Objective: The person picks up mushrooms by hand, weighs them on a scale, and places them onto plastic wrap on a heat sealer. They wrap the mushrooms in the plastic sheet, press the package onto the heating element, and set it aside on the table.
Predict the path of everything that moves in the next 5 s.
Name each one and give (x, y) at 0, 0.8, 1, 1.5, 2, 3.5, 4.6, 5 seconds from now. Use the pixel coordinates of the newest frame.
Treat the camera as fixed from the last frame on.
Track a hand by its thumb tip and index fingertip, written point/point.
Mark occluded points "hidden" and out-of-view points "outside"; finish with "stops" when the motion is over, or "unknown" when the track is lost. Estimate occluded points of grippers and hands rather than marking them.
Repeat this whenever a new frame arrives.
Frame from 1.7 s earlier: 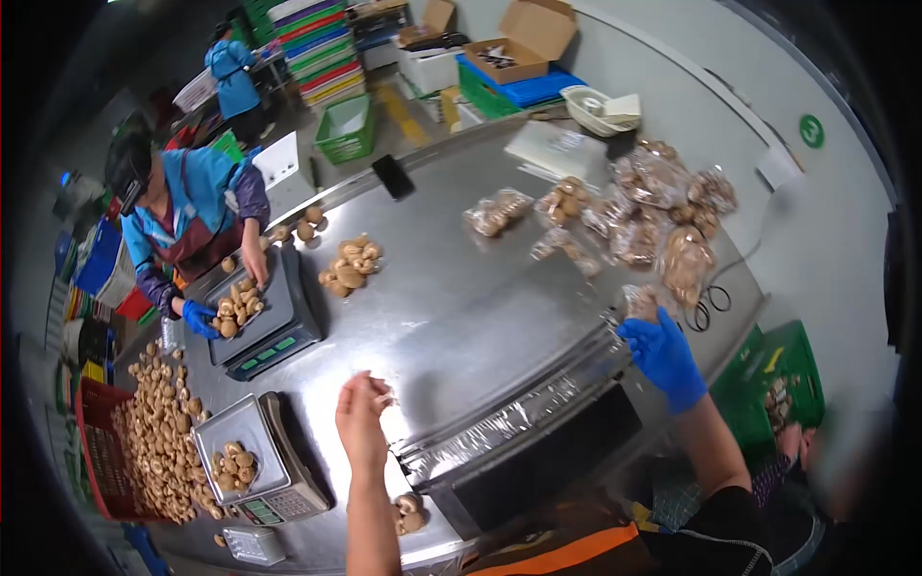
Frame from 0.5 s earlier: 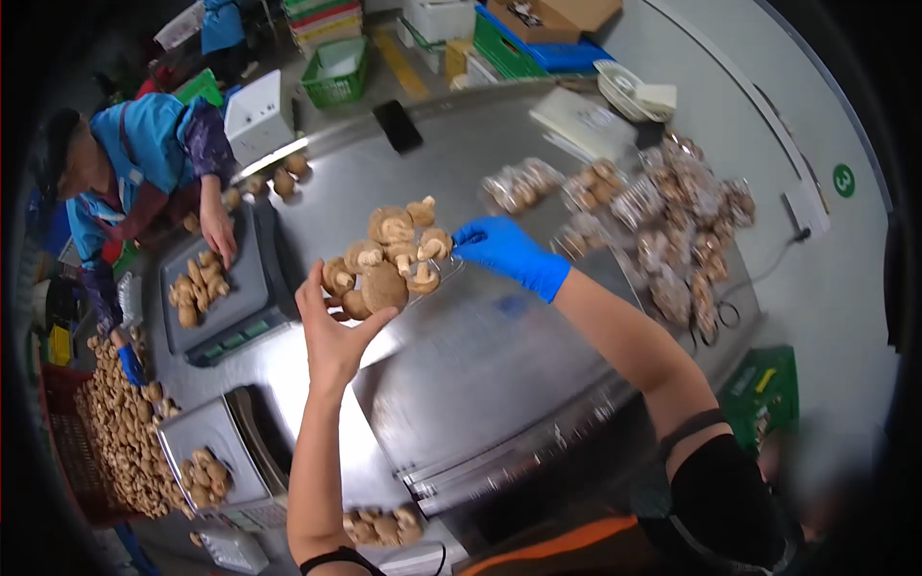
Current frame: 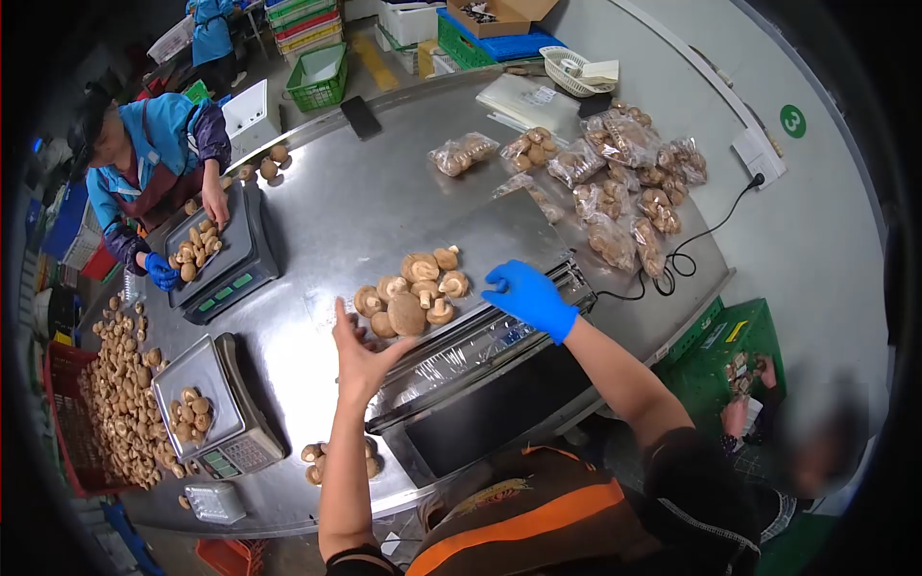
clear tray of mushrooms: (411, 292) (408, 291) (408, 291) (433, 316) (438, 317) (521, 506) (643, 208) (643, 208)
clear tray of mushrooms: (197, 249) (197, 249) (197, 249) (197, 249) (197, 249) (197, 249) (197, 249) (344, 293)
plastic wrap sheet: (464, 356) (437, 353) (377, 256) (433, 309) (437, 314) (533, 505) hidden hidden
left hand: (406, 343)/(339, 306) (307, 385)/(309, 408) (286, 281)/(303, 261) (425, 365)/(381, 311) (376, 355)/(379, 359) (510, 457)/(507, 451) (376, 331)/(286, 318) (373, 319)/(294, 300)
right hand: (490, 294)/(497, 285) (529, 251)/(536, 274) (450, 171)/(430, 187) (459, 271)/(464, 276) (489, 268)/(489, 278) (527, 507)/(511, 509) (392, 230)/(388, 224) (356, 245)/(366, 241)

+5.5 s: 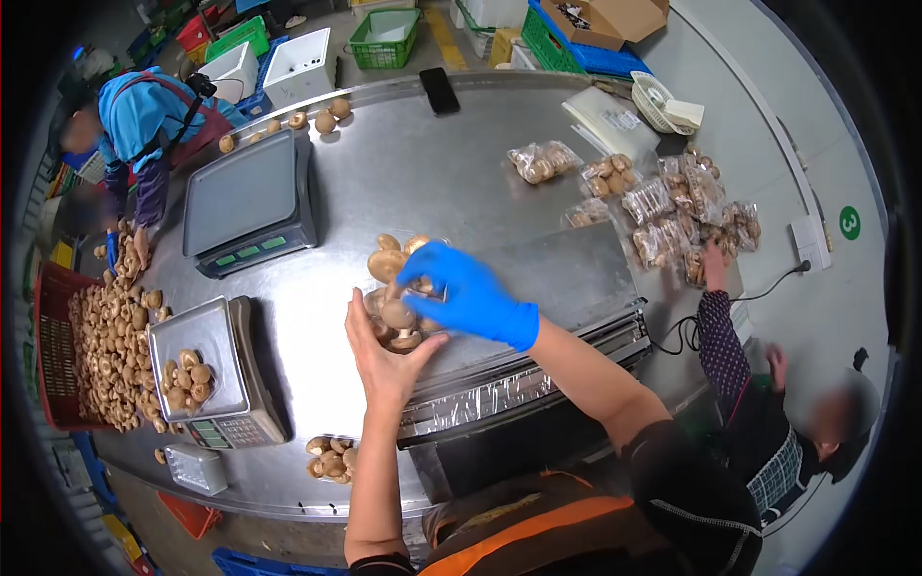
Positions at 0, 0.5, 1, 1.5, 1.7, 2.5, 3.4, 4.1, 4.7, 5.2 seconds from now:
clear tray of mushrooms: (401, 295) (465, 292) (504, 320) (501, 330) (501, 330) (502, 331) (521, 351) (545, 472) (597, 558) (592, 530)
plastic wrap sheet: (487, 396) (487, 396) (487, 396) (512, 384) (516, 403) (483, 304) (505, 336) (527, 456) (537, 536) (533, 503)
left hand: (444, 340)/(356, 293) (476, 328)/(432, 270) (489, 358)/(463, 279) (438, 416)/(430, 431) (434, 434)/(426, 457) (473, 379)/(447, 302) (444, 354)/(452, 362) (481, 459)/(465, 476) (565, 508)/(565, 503) (562, 509)/(564, 506)
right hand: (409, 296)/(405, 274) (499, 254)/(496, 253) (584, 308)/(577, 305) (593, 362)/(595, 371) (597, 371)/(603, 390) (531, 257)/(528, 272) (585, 322)/(579, 332) (599, 446)/(591, 455) (556, 541)/(548, 535) (627, 499)/(612, 479)

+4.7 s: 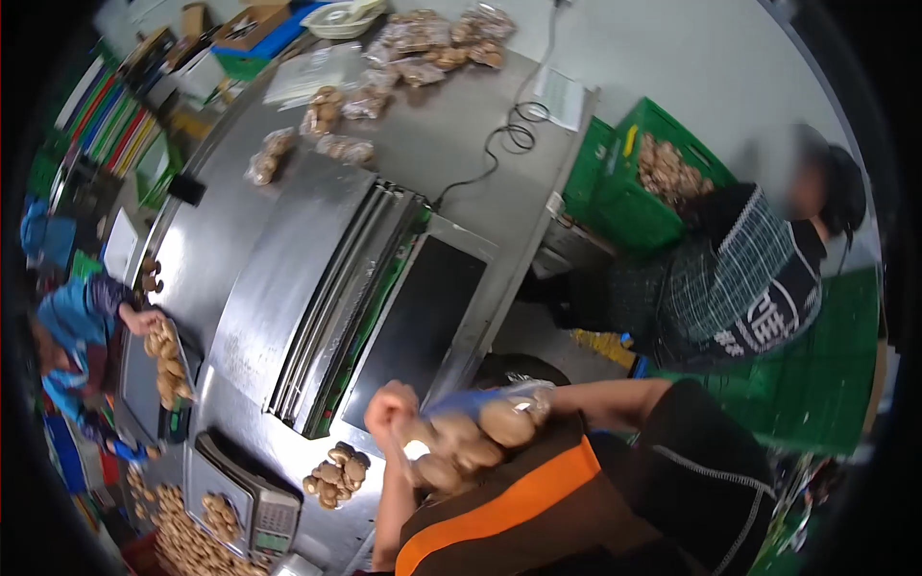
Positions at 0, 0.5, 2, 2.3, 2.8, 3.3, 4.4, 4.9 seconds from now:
clear tray of mushrooms: (473, 439) (432, 413) (341, 125) stops
clear tray of mushrooms: (167, 363) (167, 363) (167, 363) (167, 363) (167, 363) (236, 305) (366, 360) (441, 354)
plastic wrap sheet: (473, 436) (433, 410) hidden hidden hidden hidden hidden hidden
plastic wrap sheet: hidden hidden (318, 336) (321, 333) (198, 292) (262, 298) (365, 358) (436, 352)
left hand: (416, 404)/(414, 399) (417, 405)/(442, 398) (274, 393)/(255, 397) (294, 395)/(298, 406) (154, 378)/(162, 353) (281, 349)/(235, 325) (324, 410)/(345, 424) (362, 374)/(365, 393)
right hand: (465, 435)/(453, 434) (464, 354)/(441, 343) (317, 230)/(333, 220) (346, 262)/(374, 254) (238, 162)/(227, 185) (269, 258)/(278, 255) (398, 298)/(412, 307) (485, 300)/(487, 309)

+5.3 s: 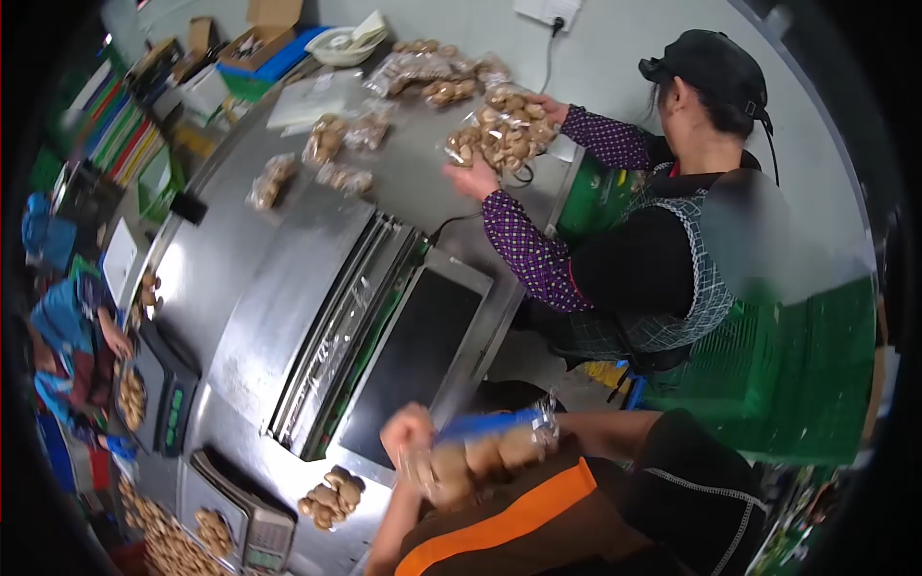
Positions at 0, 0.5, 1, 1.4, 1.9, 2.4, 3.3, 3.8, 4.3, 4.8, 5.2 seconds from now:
clear tray of mushrooms: (478, 454) (477, 406) (404, 123) stops
clear tray of mushrooms: (331, 498) (331, 498) (331, 498) (327, 504) (225, 408) (256, 329) (256, 329) (277, 328) (288, 340) (357, 392) (397, 399)
plastic wrap sheet: (478, 451) (451, 420) hidden hidden hidden hidden hidden hidden hidden hidden hidden
plastic wrap sheet: hidden hidden (333, 364) (333, 364) (333, 364) (333, 359) (235, 309) (292, 321) (304, 330) (378, 387) (408, 392)
left hand: (420, 419)/(421, 421) (451, 447)/(455, 427) (300, 533)/(298, 533) (298, 512)/(298, 511) (203, 430)/(204, 423) (255, 410)/(252, 413) (184, 363)/(183, 340) (229, 338)/(235, 336) (266, 387)/(268, 384) (321, 434)/(339, 447) (355, 444)/(365, 456)
right hand: (461, 429)/(449, 435) (465, 368)/(447, 366) (327, 494)/(339, 494) (324, 492)/(341, 479) (226, 391)/(235, 369) (329, 280)/(344, 267) (233, 198)/(226, 220) (266, 277)/(282, 279) (296, 278)/(298, 275) (377, 327)/(388, 337) (435, 339)/(447, 343)

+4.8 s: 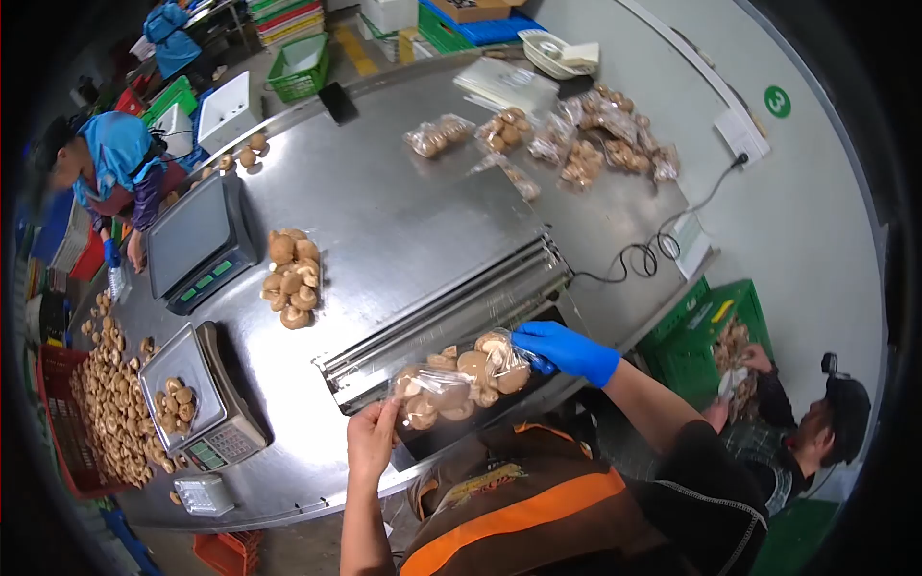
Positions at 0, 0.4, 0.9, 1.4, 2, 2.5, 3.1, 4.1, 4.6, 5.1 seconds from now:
clear tray of mushrooms: (460, 379) (470, 397) (485, 402) (455, 486) (661, 206) stops
clear tray of mushrooms: (292, 276) (292, 276) (292, 276) (292, 276) (292, 276) (295, 283) (399, 275) (392, 272) (399, 285) (408, 295)
plastic wrap sheet: (457, 379) (474, 396) (497, 402) (503, 491) hidden hidden hidden hidden hidden hidden
plastic wrap sheet: hidden hidden hidden hidden (416, 344) (416, 344) (416, 344) (385, 255) (398, 279) (405, 292)
left hand: (395, 398)/(402, 418) (420, 422)/(418, 436) (475, 390)/(465, 397) (545, 465)/(561, 452) (346, 346)/(306, 336) (324, 293)/(253, 292) (383, 324)/(339, 267) (305, 246)/(318, 235) (396, 330)/(352, 278) (347, 329)/(356, 337)
right hand: (514, 334)/(513, 346) (539, 367)/(543, 375) (549, 385)/(548, 387) (542, 439)/(529, 432) (602, 291)/(580, 282) (264, 251)/(261, 243) (435, 237)/(437, 220) (435, 167)/(416, 176) (432, 240)/(443, 249) (479, 258)/(472, 262)

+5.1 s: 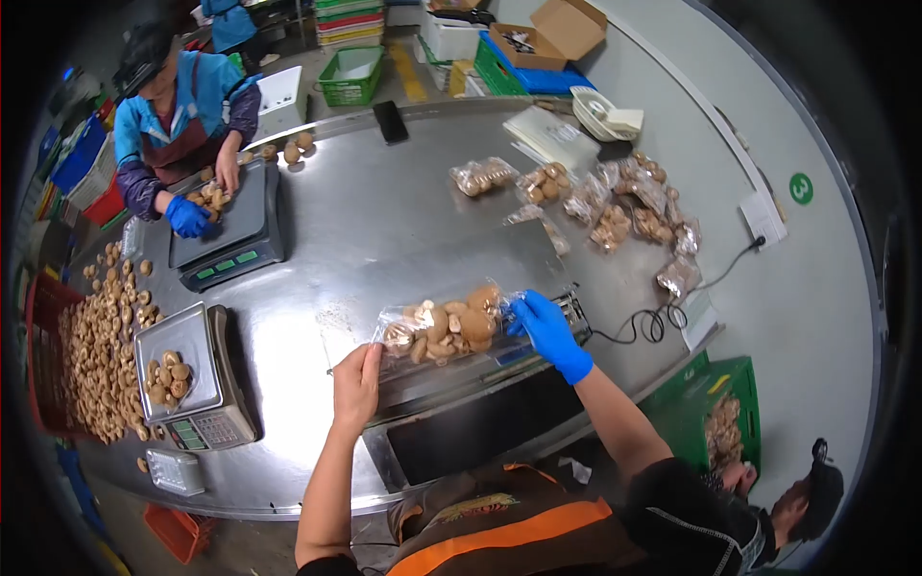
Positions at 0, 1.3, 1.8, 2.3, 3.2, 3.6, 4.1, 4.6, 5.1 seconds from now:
clear tray of mushrooms: (441, 327) (483, 450) (449, 516) (633, 257) stops
clear tray of mushrooms: (209, 202) (209, 202) (209, 202) (209, 202) (428, 301) (423, 305) (423, 305) (431, 299) (434, 318)
plastic wrap sheet: (441, 324) (513, 457) (488, 524) hidden hidden hidden hidden hidden hidden
plastic wrap sheet: hidden hidden hidden (453, 371) (453, 371) (447, 374) (446, 381) (426, 290) (434, 315)
left hand: (378, 348)/(383, 357) (476, 431)/(474, 429) (460, 493)/(490, 507) (410, 415)/(382, 395) (425, 350)/(394, 271) (371, 397)/(356, 411) (354, 394)/(342, 414) (377, 292)/(374, 278) (413, 358)/(379, 310)
right hand: (514, 304)/(506, 307) (543, 452)/(535, 447) (600, 488)/(577, 463) (603, 342)/(568, 334) (432, 277)/(439, 261) (531, 339)/(543, 340) (542, 329)/(551, 345) (467, 235)/(455, 251) (478, 284)/(483, 294)

